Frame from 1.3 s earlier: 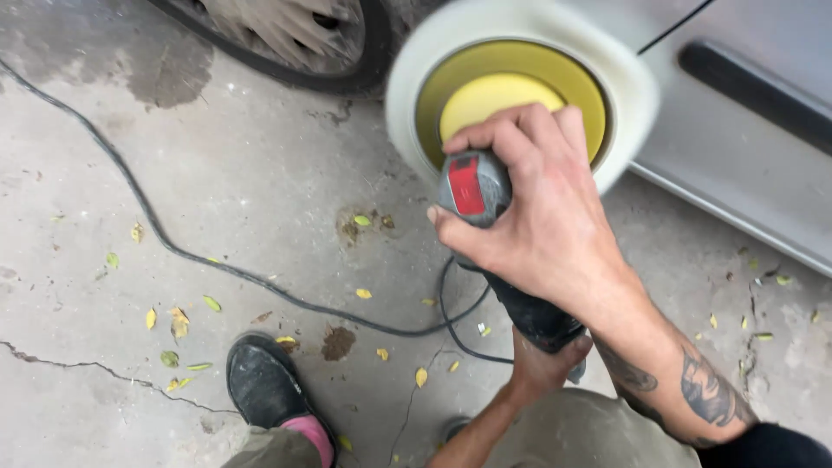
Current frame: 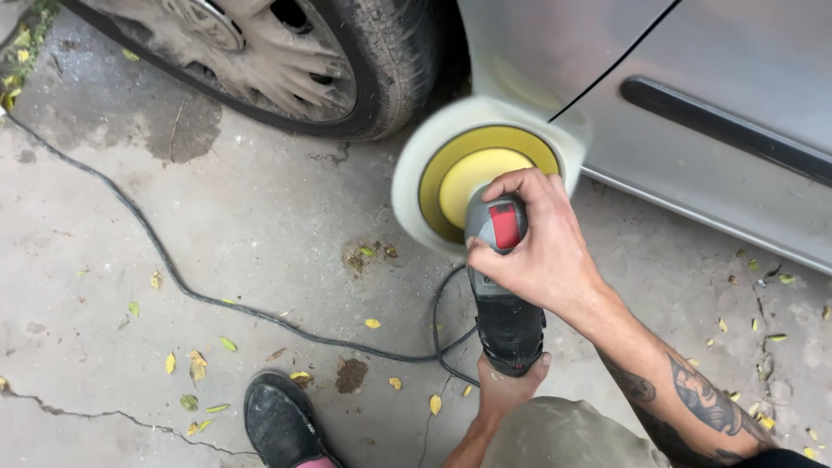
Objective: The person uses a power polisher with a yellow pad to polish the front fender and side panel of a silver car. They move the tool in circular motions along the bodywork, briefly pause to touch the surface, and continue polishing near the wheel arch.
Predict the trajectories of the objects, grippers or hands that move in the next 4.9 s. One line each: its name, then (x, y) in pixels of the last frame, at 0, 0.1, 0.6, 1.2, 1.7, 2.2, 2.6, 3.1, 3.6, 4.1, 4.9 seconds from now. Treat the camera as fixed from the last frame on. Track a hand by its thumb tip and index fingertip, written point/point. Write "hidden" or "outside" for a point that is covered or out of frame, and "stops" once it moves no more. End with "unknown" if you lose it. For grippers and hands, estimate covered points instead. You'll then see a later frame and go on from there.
power polisher with yellow pad: (494, 227) (478, 223) (411, 148) (410, 203) (343, 85) (415, 194) (393, 133) outside (315, 166) (282, 163) (309, 203)
left hand: (543, 359)/(533, 344) (532, 354)/(523, 341) (376, 307)/(355, 277) (362, 324)/(332, 284) (317, 284)/(283, 245) (336, 307)/(304, 284) (307, 283)/(274, 240) (163, 226)/(116, 157) (252, 327)/(231, 300) (235, 320)/(190, 280) (266, 358)/(237, 310)
right hand: (478, 248)/(487, 200) (464, 246)/(480, 201) (468, 224)/(481, 140) (485, 248)/(484, 201) (479, 192)/(486, 102) (494, 208)/(483, 175) (496, 180)/(502, 120) unknown

